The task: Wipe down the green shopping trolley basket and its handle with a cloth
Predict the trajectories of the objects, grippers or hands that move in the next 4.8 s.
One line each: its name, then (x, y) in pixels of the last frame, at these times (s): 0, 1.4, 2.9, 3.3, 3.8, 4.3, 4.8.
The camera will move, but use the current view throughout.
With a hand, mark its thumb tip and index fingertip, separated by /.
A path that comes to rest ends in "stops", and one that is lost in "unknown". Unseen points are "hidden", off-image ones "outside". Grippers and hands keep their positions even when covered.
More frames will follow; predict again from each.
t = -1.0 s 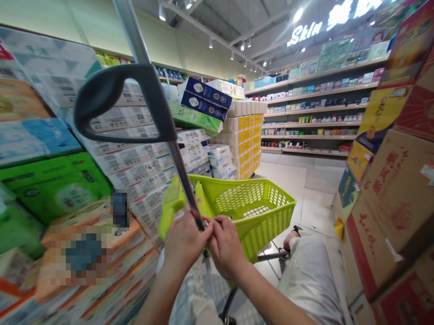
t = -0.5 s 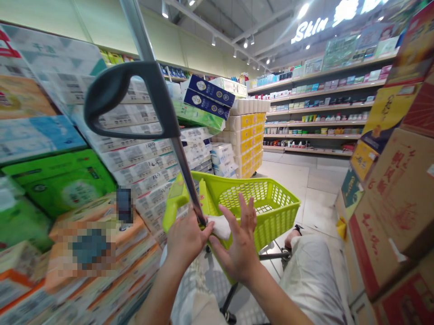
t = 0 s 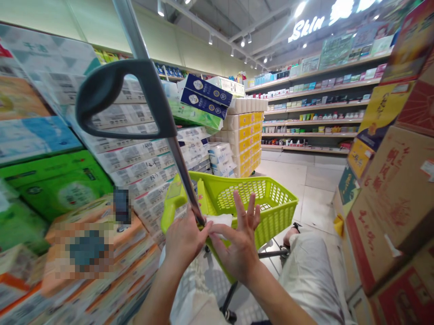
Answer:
small white cloth: (220, 222) (225, 220) (218, 222) (239, 216) stops
right hand: (215, 230)/(209, 231) (227, 227)/(221, 218) (221, 224)/(216, 220) (241, 224)/(236, 214) stops

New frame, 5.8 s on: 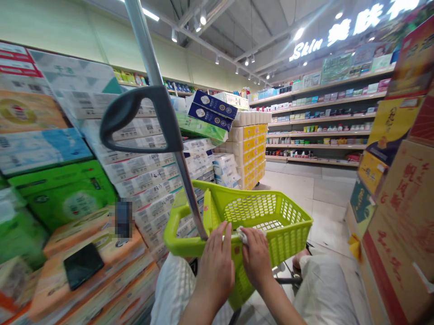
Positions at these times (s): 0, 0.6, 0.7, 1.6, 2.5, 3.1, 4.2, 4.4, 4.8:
small white cloth: (242, 236) (232, 241) (235, 240) (228, 240) (239, 238) (234, 237) (236, 237) (251, 242) (243, 238)
left hand: (223, 257)/(231, 227) (225, 248)/(227, 235) (222, 250)/(226, 234) (221, 250)/(222, 235) (220, 251)/(221, 235) (223, 253)/(227, 234) (224, 253)/(231, 232) stops
right hand: (244, 244)/(238, 230) (236, 246)/(229, 233) (241, 246)/(233, 234) (233, 246)/(224, 235) (240, 246)/(232, 232) (234, 259)/(230, 246) (240, 252)/(234, 240) (254, 248)/(247, 236) (235, 255)/(227, 242)

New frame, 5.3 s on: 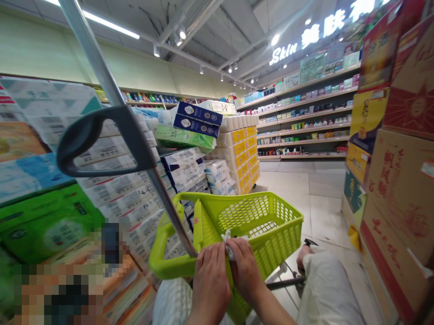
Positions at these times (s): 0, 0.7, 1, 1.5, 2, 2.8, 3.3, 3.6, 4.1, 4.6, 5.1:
green shopping trolley: (229, 224) (228, 224) (228, 225) (227, 226) (227, 226) (224, 232) (225, 232) (226, 230) (226, 230) (225, 234) (227, 235)
small white cloth: (228, 244) (242, 243) (233, 246) (238, 247) (232, 250) (244, 246) (251, 247) (234, 250) (230, 249) (233, 250) (236, 252)
left hand: (221, 267)/(226, 244) (218, 268)/(222, 243) (217, 267)/(221, 242) (213, 271)/(218, 243) (212, 271)/(219, 248) (207, 269)/(213, 251) (225, 272)/(228, 248) (223, 269)/(227, 248) (215, 266)/(221, 248) stops
right hand: (235, 255)/(226, 242) (245, 249)/(237, 244) (235, 253)/(228, 249) (243, 253)/(234, 247) (238, 258)/(227, 250) (249, 251)/(239, 246) (254, 250)/(245, 244) (238, 256)/(228, 247) (234, 254)/(226, 246) (238, 255)/(230, 245) (241, 256)/(233, 244)

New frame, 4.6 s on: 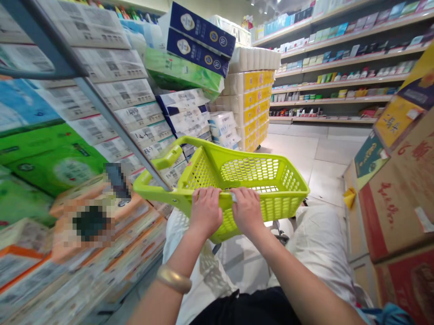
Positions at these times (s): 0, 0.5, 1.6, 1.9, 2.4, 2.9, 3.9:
small white cloth: (234, 196) (237, 197) (227, 199) (246, 198) (248, 199) (256, 199) (236, 201)
right hand: (239, 200)/(232, 192) (242, 201)/(235, 190) (232, 203)/(224, 193) (248, 203)/(241, 193) (250, 203)/(244, 194) (259, 204)/(252, 194) (240, 206)/(232, 195)

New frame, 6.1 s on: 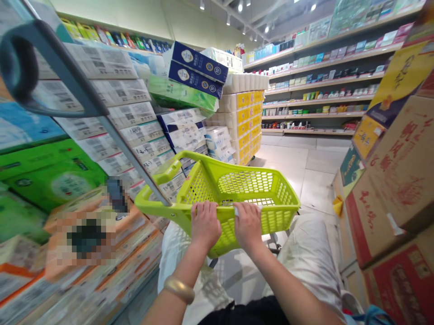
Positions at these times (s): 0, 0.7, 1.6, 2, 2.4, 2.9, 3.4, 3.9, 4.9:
small white cloth: (237, 210) (229, 211) (259, 210) (246, 213) (244, 214) (262, 218) (259, 218) (241, 213) (256, 217)
left hand: (213, 218)/(218, 209) (213, 218)/(216, 209) (208, 214)/(211, 205) (230, 225)/(235, 204) (229, 226)/(231, 206) (226, 224)/(227, 205) stops
right hand: (241, 215)/(234, 205) (232, 216)/(224, 205) (263, 214)/(256, 204) (251, 218)/(242, 207) (250, 220)/(242, 208) (264, 222)/(257, 211) (263, 223)/(254, 211) (247, 217)/(239, 208) (260, 222)/(252, 210)

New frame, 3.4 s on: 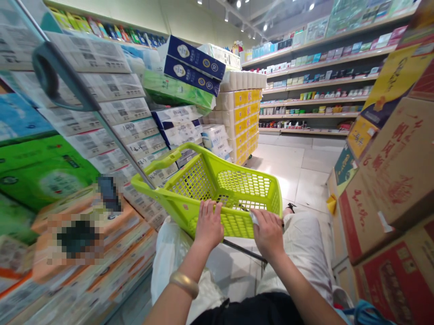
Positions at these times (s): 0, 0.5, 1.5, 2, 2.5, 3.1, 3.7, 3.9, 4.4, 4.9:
green shopping trolley: (213, 190) (213, 190) (212, 190) (212, 190) (212, 192) (211, 192) (215, 192) (217, 191) (224, 190) (231, 191)
small white cloth: (254, 217) (237, 212) (251, 216) (254, 217) (238, 214) (241, 216) (260, 222) (256, 223) (236, 228) (261, 213)
left hand: (219, 222)/(222, 204) (218, 222)/(222, 204) (220, 222)/(221, 205) (220, 222)/(221, 205) (221, 222)/(223, 205) (219, 222)/(223, 206) (219, 222)/(222, 202) (215, 217)/(220, 195) (220, 222)/(218, 202) (231, 236)/(227, 215)
right hand: (258, 221)/(250, 210) (242, 216)/(235, 206) (255, 221)/(247, 208) (259, 224)/(251, 210) (246, 220)/(236, 208) (247, 221)/(238, 209) (264, 227)/(255, 217) (260, 228)/(251, 215) (242, 240)/(231, 221) (264, 222)/(257, 212)

